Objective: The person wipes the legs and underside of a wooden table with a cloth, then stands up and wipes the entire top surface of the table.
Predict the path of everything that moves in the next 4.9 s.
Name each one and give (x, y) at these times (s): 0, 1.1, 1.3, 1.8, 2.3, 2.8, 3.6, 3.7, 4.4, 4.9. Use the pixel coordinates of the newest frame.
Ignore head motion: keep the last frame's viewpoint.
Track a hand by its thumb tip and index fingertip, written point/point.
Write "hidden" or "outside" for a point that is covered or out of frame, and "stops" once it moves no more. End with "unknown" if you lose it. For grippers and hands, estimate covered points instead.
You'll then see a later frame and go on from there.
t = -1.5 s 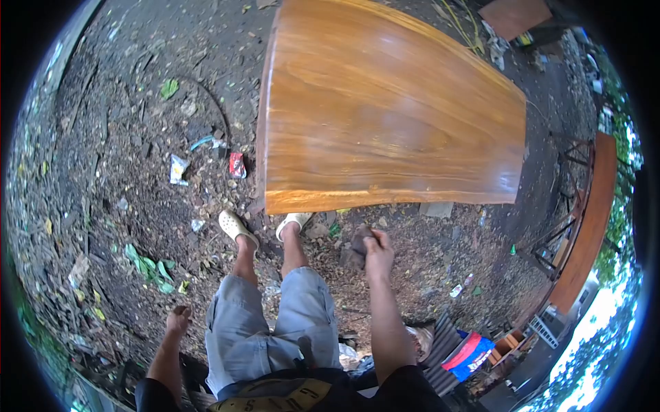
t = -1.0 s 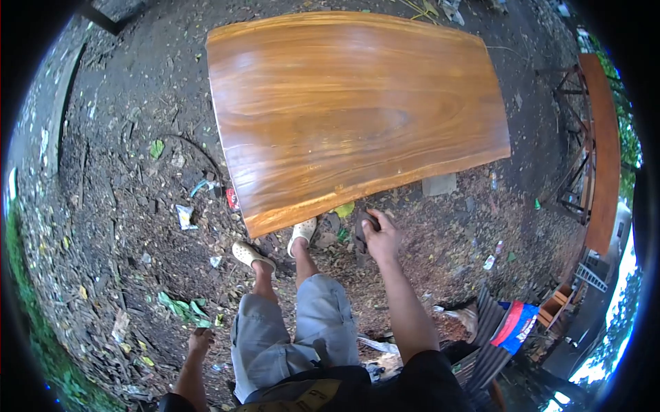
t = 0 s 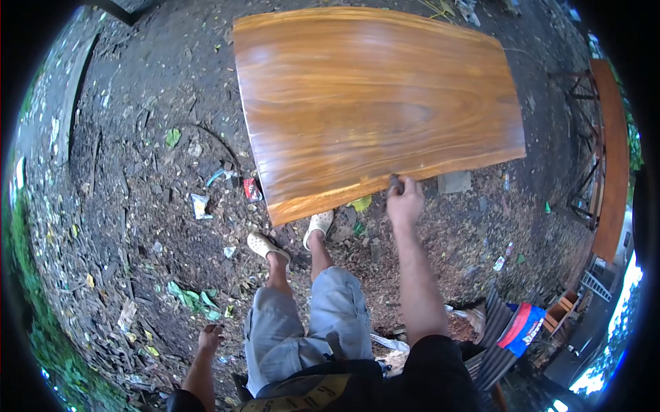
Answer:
dark brown cloth: (396, 185) (390, 180) (304, 204) (258, 256) (373, 184) (227, 250) (273, 226) (276, 225) (392, 188) (474, 165)
left hand: (219, 327)/(220, 327) (219, 332)/(221, 331) (215, 335)/(217, 335) (210, 341)/(212, 341) (215, 340)/(217, 339) (213, 341)/(215, 340) (203, 334)/(205, 333) (201, 333)/(203, 332) (246, 330)/(246, 330) (296, 312)/(292, 313)
right hand: (395, 186)/(400, 179) (385, 182)/(389, 175) (305, 207)/(306, 198) (261, 250)/(263, 242) (371, 185)/(378, 178) (228, 250)/(225, 243) (278, 241)/(266, 227) (281, 241)/(268, 227) (392, 198)/(388, 186) (474, 176)/(474, 166)

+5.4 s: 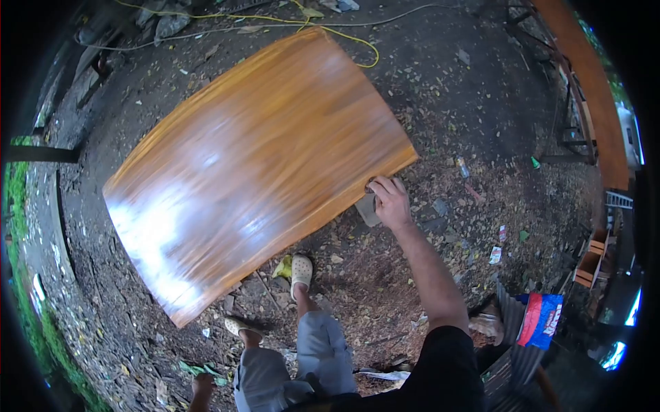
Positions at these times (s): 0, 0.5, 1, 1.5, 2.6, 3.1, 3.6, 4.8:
dark brown cloth: (372, 188) (438, 163) (426, 195) (417, 143) (411, 140) (426, 164) (420, 165) (401, 145)
left hand: (210, 375)/(211, 376) (207, 368)/(207, 370) (217, 370)/(218, 372) (221, 377)/(222, 379) stops
right hand: (380, 194)/(372, 186) (441, 163)/(441, 149) (433, 179)/(426, 172) (418, 142)/(416, 132) (412, 135)/(410, 128) (430, 148)/(422, 140) (421, 146)/(418, 140) (402, 138)/(399, 134)

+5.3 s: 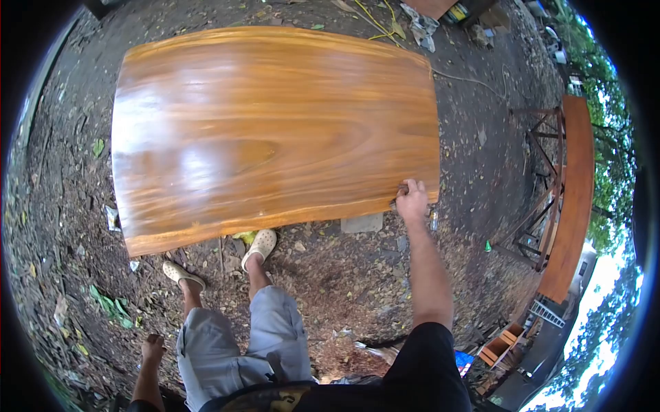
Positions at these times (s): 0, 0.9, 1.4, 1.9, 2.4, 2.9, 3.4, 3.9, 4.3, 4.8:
dark brown cloth: (400, 194) (246, 220) (136, 245) (90, 251) (112, 235) (141, 230) (242, 200) (395, 176) (453, 160) (413, 149)
left hand: (161, 338)/(161, 338) (151, 359)/(153, 358) (147, 363)/(150, 362) (142, 364)/(144, 364) (140, 362)/(143, 363) (137, 360)/(139, 359) (139, 351)/(140, 350) (161, 334)/(162, 335) (172, 330)/(171, 331) (183, 333)/(181, 333)
right hand: (405, 189)/(404, 183) (247, 214)/(249, 206) (137, 242)/(137, 233) (90, 251)/(90, 244) (111, 234)/(112, 223) (143, 225)/(144, 213) (248, 200)/(250, 186) (398, 174)/(400, 168) (454, 164)/(456, 157) (414, 146)/(419, 135)

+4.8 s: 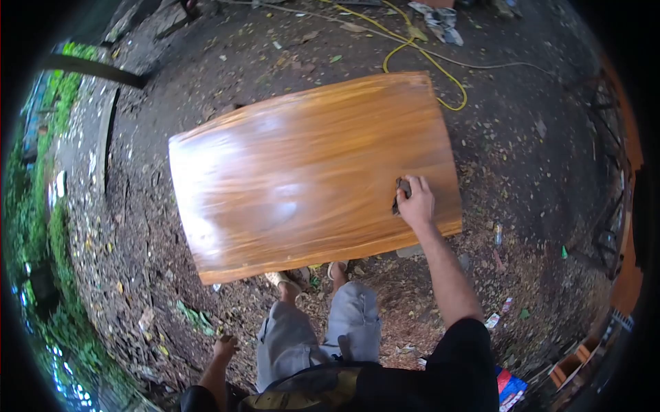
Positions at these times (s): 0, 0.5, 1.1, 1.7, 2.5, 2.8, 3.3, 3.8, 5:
dark brown cloth: (401, 194) (256, 265) (182, 264) (213, 254) (344, 209) (366, 185) (300, 183) (205, 214) (203, 209)
left hand: (235, 339)/(235, 338) (237, 347)/(238, 348) (218, 364)/(221, 364) (215, 355)/(217, 355) (234, 333)/(236, 334) (236, 332)/(238, 333) (238, 343)/(241, 343) (240, 362)/(243, 363) (232, 359)/(235, 359)
right hand: (402, 190)/(406, 177) (257, 262)/(252, 252) (183, 265)/(182, 259) (212, 253)/(212, 246) (347, 206)/(346, 199) (370, 178)/(368, 170) (303, 176)/(300, 170) (203, 206)/(203, 203) (203, 200)/(203, 195)

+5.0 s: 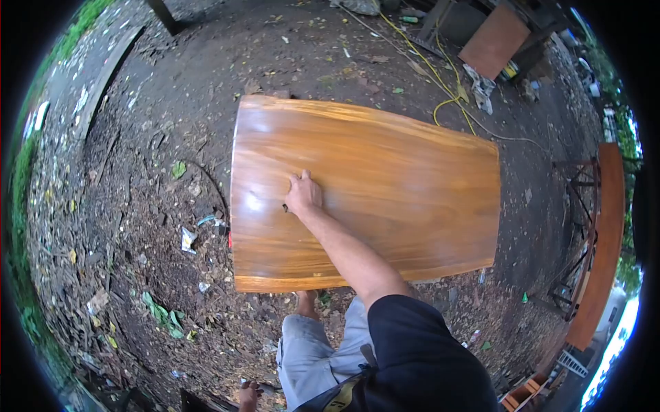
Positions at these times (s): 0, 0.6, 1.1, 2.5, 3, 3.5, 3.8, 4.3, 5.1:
dark brown cloth: (288, 200) (440, 201) (498, 214) (426, 246) (345, 279) (504, 208) (498, 200) (450, 198) (240, 199)
left hand: (255, 381)/(255, 380) (269, 360)/(267, 359) (290, 343)/(287, 344) (272, 355)/(271, 354) (258, 366)/(258, 365) (279, 359)/(277, 359) (284, 361)/(279, 361) (283, 370)/(281, 370) (264, 392)/(266, 392)
right hand: (294, 188)/(293, 183) (446, 198)/(447, 193) (501, 211)/(501, 207) (427, 247)/(426, 238) (343, 271)/(341, 259) (507, 204)/(509, 199) (502, 194)/(502, 190) (453, 188)/(451, 183) (243, 183)/(246, 177)

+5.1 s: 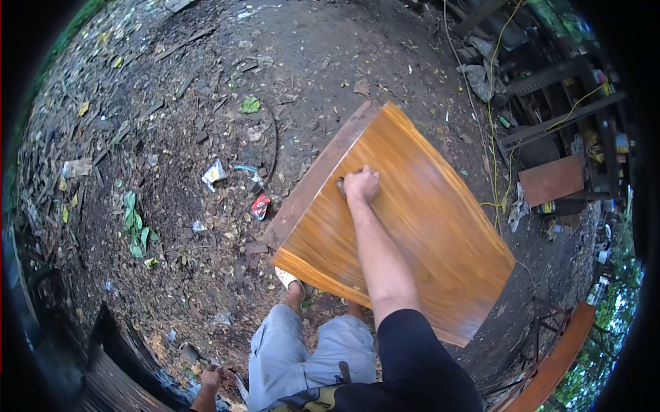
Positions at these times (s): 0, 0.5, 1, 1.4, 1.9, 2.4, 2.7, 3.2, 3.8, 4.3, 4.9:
dark brown cloth: (342, 184) (338, 156) (465, 281) (500, 304) (500, 289) (469, 262) (421, 229) (344, 151) (440, 244) (509, 296) (500, 278)
left hand: (220, 367)/(221, 367) (206, 359)/(206, 359) (249, 361)/(246, 360) (271, 351)/(266, 351) (283, 356)/(276, 357) (264, 356)/(259, 356) (243, 362)/(241, 363) (225, 370)/(227, 372) (233, 351)/(231, 351) (278, 340)/(272, 340) (276, 349)/(270, 352)
right hand: (358, 174)/(361, 172) (342, 143)/(347, 141) (471, 274)/(474, 270) (504, 302)/(506, 299) (504, 287)/(506, 283) (473, 259)/(475, 253) (428, 223)/(431, 219) (359, 143)/(362, 141) (444, 238)/(446, 232) (512, 295)/(514, 291) (503, 276)/(505, 271)

